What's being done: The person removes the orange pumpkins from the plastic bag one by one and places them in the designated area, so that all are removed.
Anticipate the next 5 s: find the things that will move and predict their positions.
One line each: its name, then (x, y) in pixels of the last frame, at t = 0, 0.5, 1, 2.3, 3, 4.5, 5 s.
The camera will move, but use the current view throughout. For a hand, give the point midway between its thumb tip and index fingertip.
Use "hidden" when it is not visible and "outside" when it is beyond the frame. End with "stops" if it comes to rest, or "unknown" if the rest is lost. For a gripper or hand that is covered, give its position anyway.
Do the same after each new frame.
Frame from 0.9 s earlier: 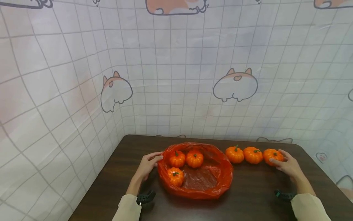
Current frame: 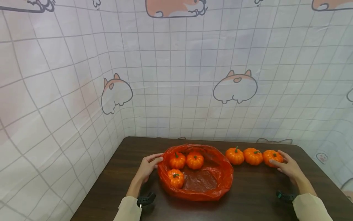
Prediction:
small orange pumpkin: (195, 161) (195, 161) (195, 161) (195, 161) (193, 161) (202, 163) (209, 164)
right hand: (271, 152) (273, 153) (269, 142) (194, 156) (193, 157) (202, 160) (210, 162)

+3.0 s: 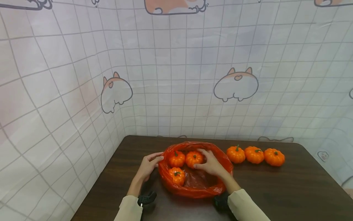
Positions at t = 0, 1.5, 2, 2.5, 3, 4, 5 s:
small orange pumpkin: (194, 160) (203, 162) (210, 163) (223, 161) (236, 158) (249, 160) (251, 168)
right hand: (194, 155) (203, 159) (211, 160) (224, 158) (236, 155) (249, 157) (250, 165)

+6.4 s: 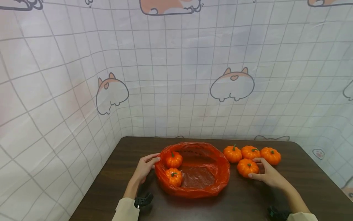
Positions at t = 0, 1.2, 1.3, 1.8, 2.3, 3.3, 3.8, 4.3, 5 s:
small orange pumpkin: (174, 177) (174, 177) (174, 177) (174, 177) (174, 177) (176, 174) (183, 168) (190, 165) (209, 162)
right hand: (248, 165) (213, 162) (206, 163) (185, 165) (175, 168) (178, 169) (184, 163) (192, 161) (211, 159)

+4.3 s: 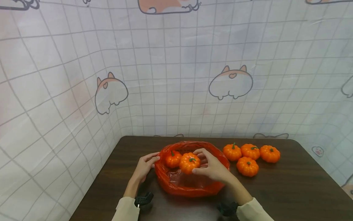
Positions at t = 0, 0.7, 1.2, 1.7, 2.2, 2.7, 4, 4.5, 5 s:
small orange pumpkin: (190, 163) (209, 161) (230, 154) (250, 149) (263, 151) (269, 155) (269, 164) (268, 166) (267, 166)
right hand: (192, 159) (211, 158) (233, 151) (252, 146) (264, 148) (268, 153) (269, 161) (267, 162) (266, 162)

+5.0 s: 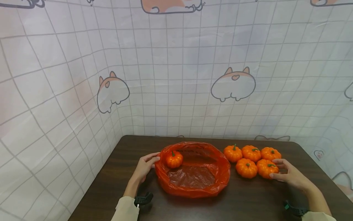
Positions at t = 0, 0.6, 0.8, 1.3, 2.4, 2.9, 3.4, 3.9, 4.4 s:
right hand: (267, 165) (268, 164) (270, 162) (253, 152) (185, 160) (177, 157) (175, 156) (176, 157) (180, 159)

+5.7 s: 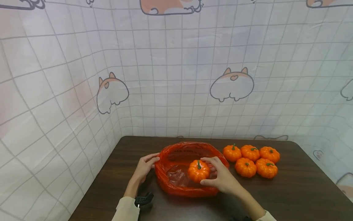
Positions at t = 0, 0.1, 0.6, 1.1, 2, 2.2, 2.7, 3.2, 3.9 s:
small orange pumpkin: (199, 171) (201, 171) (212, 172) (228, 176) (256, 184) (260, 187) (265, 187) (263, 186) (263, 184)
right hand: (198, 167) (200, 168) (212, 170) (228, 172) (255, 180) (259, 183) (263, 183) stops

